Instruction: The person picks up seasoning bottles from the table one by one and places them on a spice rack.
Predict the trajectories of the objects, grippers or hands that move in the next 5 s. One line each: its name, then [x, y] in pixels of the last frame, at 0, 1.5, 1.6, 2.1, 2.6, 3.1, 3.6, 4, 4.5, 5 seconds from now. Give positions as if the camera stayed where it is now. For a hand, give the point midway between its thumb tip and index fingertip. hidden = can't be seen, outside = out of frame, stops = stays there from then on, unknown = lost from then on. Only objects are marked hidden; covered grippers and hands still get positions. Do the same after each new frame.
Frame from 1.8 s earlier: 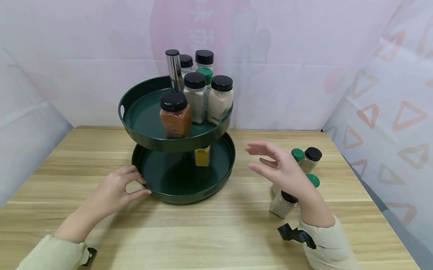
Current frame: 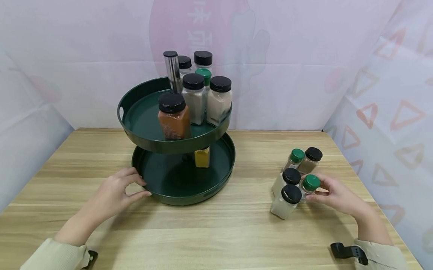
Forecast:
small green-capped spice bottle: [308, 187] [311, 182] [312, 180] [314, 174] [315, 168] [315, 164] [288, 159] [268, 159] [241, 156] [227, 154]
right hand: [297, 189] [299, 185] [300, 184] [303, 178] [305, 171] [303, 166] [276, 161] [258, 162] [232, 158] [219, 156]

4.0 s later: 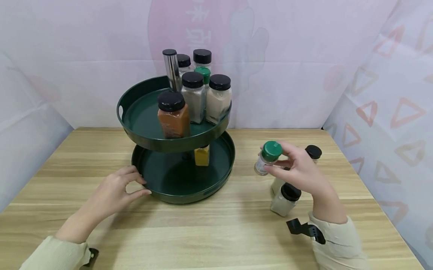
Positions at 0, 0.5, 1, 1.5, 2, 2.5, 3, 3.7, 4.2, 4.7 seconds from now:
small green-capped spice bottle: [268, 157] [241, 154] [226, 153] [222, 152] [217, 152] stops
right hand: [257, 160] [232, 157] [219, 155] [214, 152] [210, 152] [210, 153] [211, 151] [216, 147] [224, 144] [235, 140]

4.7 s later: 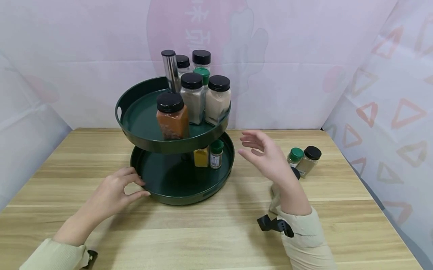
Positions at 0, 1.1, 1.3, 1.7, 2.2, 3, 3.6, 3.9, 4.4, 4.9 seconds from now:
right hand: [235, 141] [275, 136] [284, 136] [305, 136] [308, 140] [302, 149] [299, 158] stops

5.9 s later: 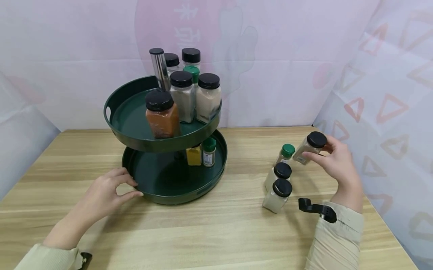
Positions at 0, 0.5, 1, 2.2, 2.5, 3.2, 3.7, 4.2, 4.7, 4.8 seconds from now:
black-capped jar of tan spice: [310, 148] [313, 143] [311, 141] [266, 148] [249, 151] [218, 160] [204, 162] [192, 164] [183, 164] [182, 164]
right hand: [300, 148] [302, 144] [302, 143] [258, 151] [240, 156] [209, 163] [194, 164] [185, 162] [177, 162] [176, 163]

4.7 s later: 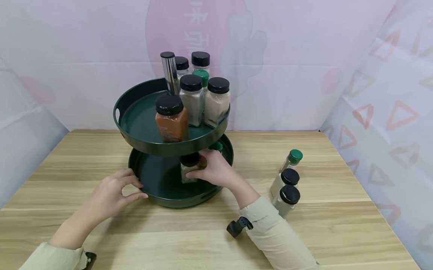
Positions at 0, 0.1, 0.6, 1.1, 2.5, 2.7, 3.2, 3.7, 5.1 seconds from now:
right hand: [183, 165] [182, 166] [178, 166] [176, 164] [192, 163] [199, 163] [225, 160] [264, 150] [288, 150]

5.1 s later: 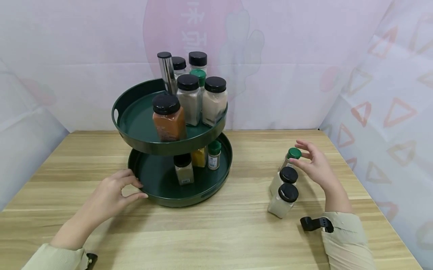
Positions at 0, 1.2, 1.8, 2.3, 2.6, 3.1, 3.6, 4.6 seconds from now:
small green-capped spice bottle: [292, 158] [291, 159] [291, 159] [293, 158] [294, 157] [299, 154] [301, 152] [280, 142]
right hand: [286, 149] [280, 159] [281, 159] [282, 159] [283, 158] [286, 154] [289, 151] [270, 144]

